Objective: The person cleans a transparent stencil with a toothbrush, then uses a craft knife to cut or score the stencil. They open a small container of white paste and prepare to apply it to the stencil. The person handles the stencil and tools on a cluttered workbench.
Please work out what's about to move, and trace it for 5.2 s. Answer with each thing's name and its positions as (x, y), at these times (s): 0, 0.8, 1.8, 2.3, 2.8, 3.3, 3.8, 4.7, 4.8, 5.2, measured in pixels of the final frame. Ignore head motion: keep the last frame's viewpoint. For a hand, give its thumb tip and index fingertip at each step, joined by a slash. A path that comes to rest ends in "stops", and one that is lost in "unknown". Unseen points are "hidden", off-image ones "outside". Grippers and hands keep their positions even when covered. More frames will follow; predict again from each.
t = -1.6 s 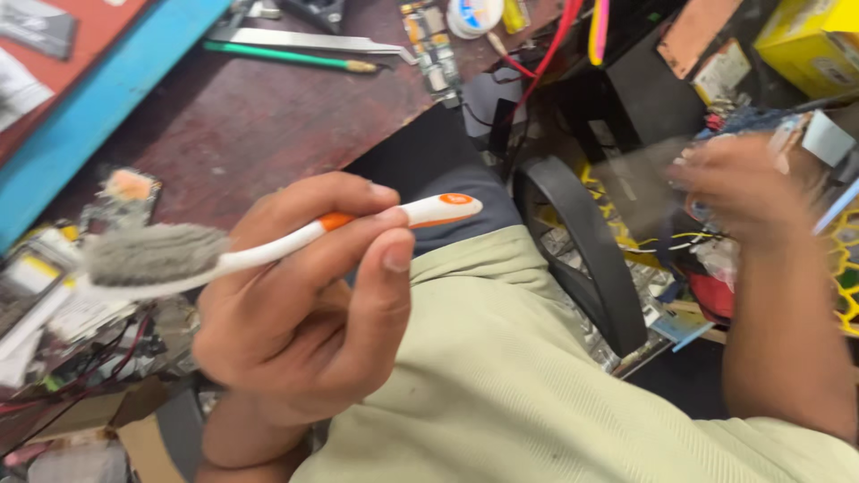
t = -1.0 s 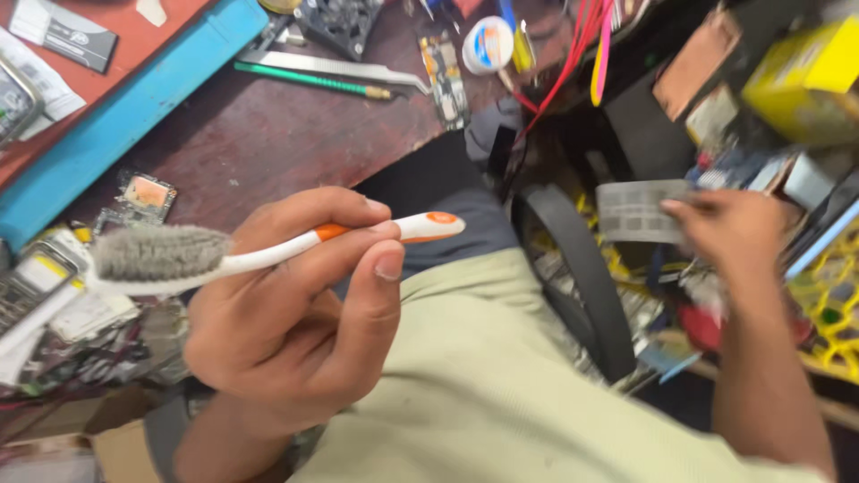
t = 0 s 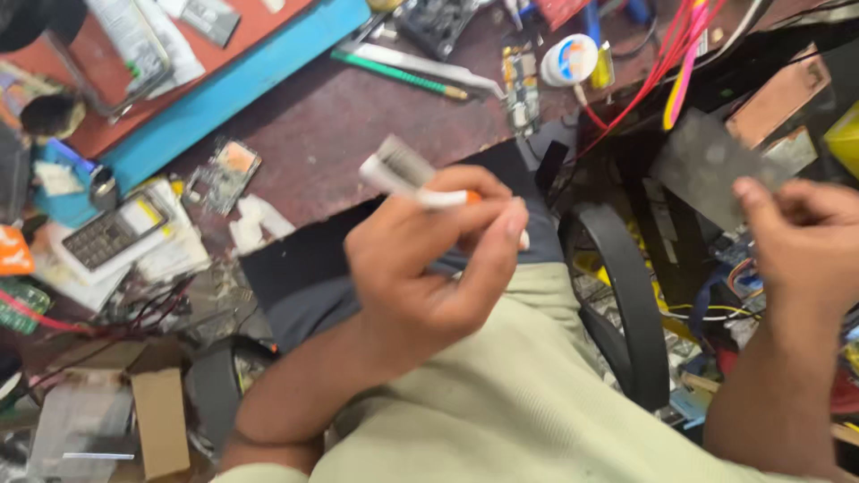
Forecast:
white and orange toothbrush: (454, 199) (261, 226) (331, 328) (315, 333) (221, 404) (314, 368) (253, 269) (261, 234) (301, 200) hidden
thin metal stencil: (718, 168) (541, 234) (575, 306) (552, 298) (360, 373) (360, 336) (342, 280) (398, 246) (394, 266) (402, 270)
left hand: (510, 210)/(507, 204) (381, 230)/(337, 224) (463, 351)/(425, 319) (443, 354)/(404, 330) (323, 411)/(280, 402) (352, 369)/(317, 377) (297, 276)/(296, 277) (281, 249)/(300, 232) (314, 228)/(325, 210) unknown
right hand: (719, 194)/(727, 211) (584, 288)/(569, 225) (604, 314)/(603, 298) (600, 318)/(595, 301) (492, 234)/(499, 221) (507, 199)/(537, 183) (472, 247)/(467, 211) (429, 240)/(420, 188) (419, 259)/(408, 234) (415, 257)/(406, 248)

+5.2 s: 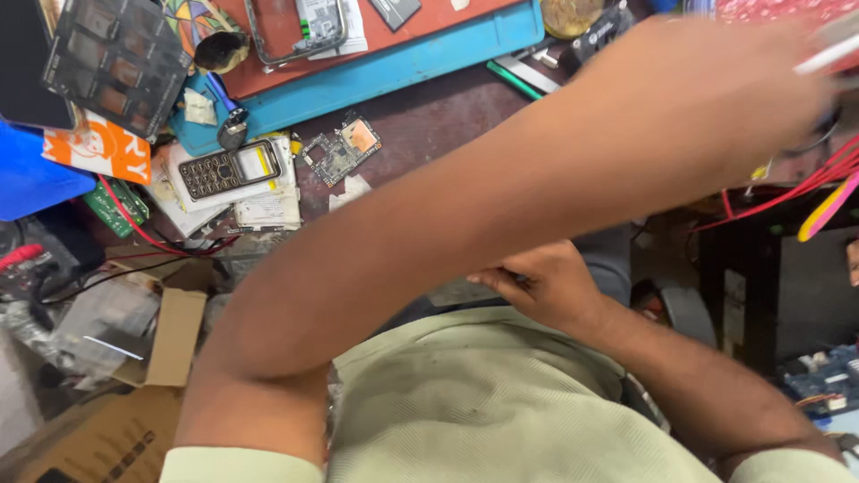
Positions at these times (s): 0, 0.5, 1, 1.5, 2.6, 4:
thin metal stencil: (463, 287) (488, 286) (488, 304) (517, 313) (561, 340) (552, 353)
right hand: (480, 278)/(475, 267) (526, 263)/(544, 243) (537, 324)/(557, 242) (602, 396)/(597, 380) (614, 417)/(605, 410) (613, 423)/(610, 431)

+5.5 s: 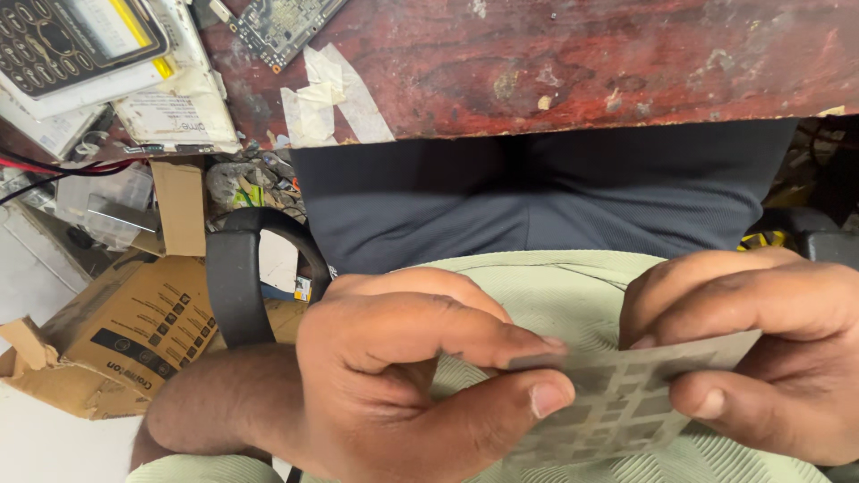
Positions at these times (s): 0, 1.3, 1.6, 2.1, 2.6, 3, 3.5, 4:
thin metal stencil: (620, 400) (608, 188) outside hidden hidden hidden (546, 256) (544, 122)
left hand: (548, 388)/(527, 356) (556, 187)/(534, 144) (762, 192)/outside unknown
right hand: (686, 391)/(652, 349) (666, 183)/(723, 121) outside unknown

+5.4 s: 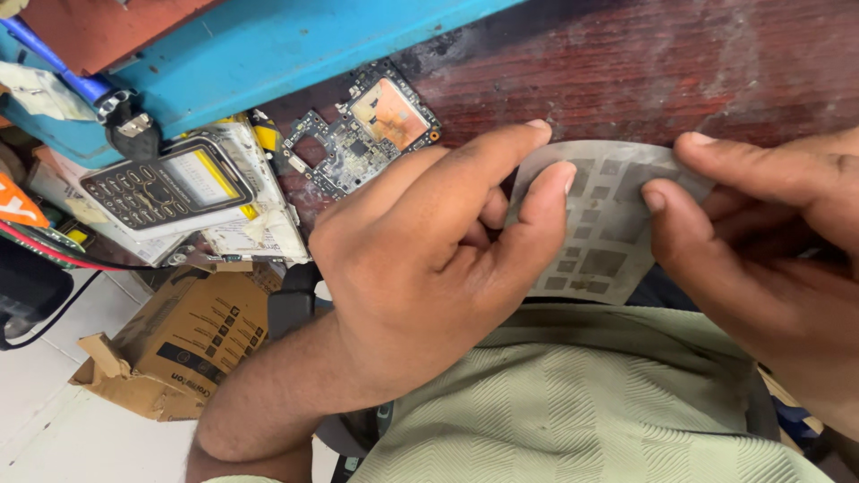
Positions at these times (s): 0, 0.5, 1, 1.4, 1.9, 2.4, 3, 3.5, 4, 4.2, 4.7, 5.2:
thin metal stencil: (600, 221) (596, 225) (595, 225) (597, 224) (598, 222) (598, 223) (605, 222) (606, 220) (603, 218) (603, 218) (601, 217) (563, 213)
left hand: (558, 169)/(526, 126) (566, 170)/(532, 126) (563, 170)/(535, 124) (565, 169)/(532, 130) (566, 172)/(531, 127) (545, 176)/(524, 120) (561, 210)/(573, 156) (583, 215)/(576, 157) (584, 220)/(577, 155) (588, 219)/(576, 159) (606, 207)/(580, 157) (580, 184)/(564, 138)
right hand: (659, 212)/(691, 147) (665, 224)/(695, 155) (661, 220)/(695, 149) (663, 219)/(694, 145) (660, 218)/(694, 147) (651, 214)/(686, 152) (656, 215)/(688, 151) (660, 213)/(696, 148) (662, 211)/(699, 147) (664, 205)/(691, 144) (679, 214)/(720, 186) outside

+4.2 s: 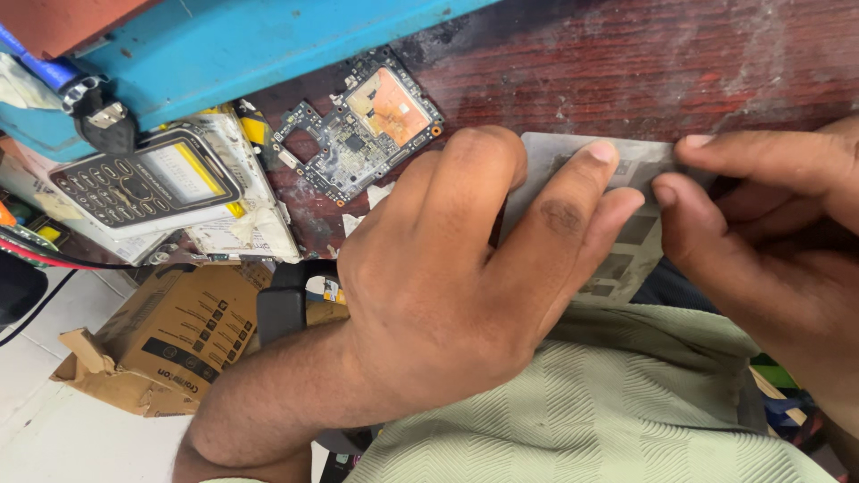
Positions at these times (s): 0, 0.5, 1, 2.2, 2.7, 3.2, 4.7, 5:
thin metal stencil: (607, 217) (608, 217) (567, 212) (601, 206) (605, 200) (611, 198) (592, 188) (592, 187)
left hand: (594, 219)/(584, 157) (612, 207)/(588, 154) (585, 182)/(571, 134) (623, 180)/(604, 143) (625, 182)/(598, 140) (626, 187)/(601, 139) (560, 261)/(531, 255) (552, 267)/(528, 264)
right hand: (667, 204)/(696, 141) (682, 213)/(725, 185) outside outside (649, 232)/(688, 155) (660, 201)/(680, 127) (801, 222)/outside (793, 248)/outside

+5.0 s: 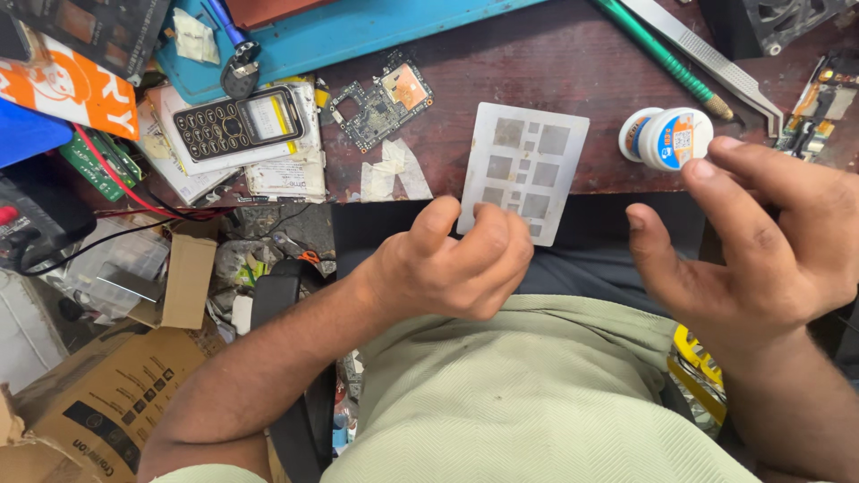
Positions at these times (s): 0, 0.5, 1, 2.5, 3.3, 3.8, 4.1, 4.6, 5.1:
thin metal stencil: (523, 172) (413, 187) (498, 171) (532, 100) (531, 85) (532, 86) (531, 91) (523, 99) (526, 114)
white paste container with blue and orange label: (666, 138) (666, 138) (707, 120) stops
left hand: (500, 229)/(484, 233) (406, 281)/(402, 264) (469, 225)/(465, 200) (512, 148)/(474, 27) (522, 121)/(495, 45) (520, 121)/(492, 54) (516, 120)/(490, 64) (499, 111)/(481, 48) (496, 138)/(487, 83)
right hand: (642, 203)/(699, 162) (715, 247)/(814, 239) (684, 160)/(735, 107) (580, 170)/(614, 103) (566, 162)/(572, 124) (562, 162)/(569, 126) (561, 161)/(568, 129) (559, 159)/(566, 132) (583, 188)/(580, 164)

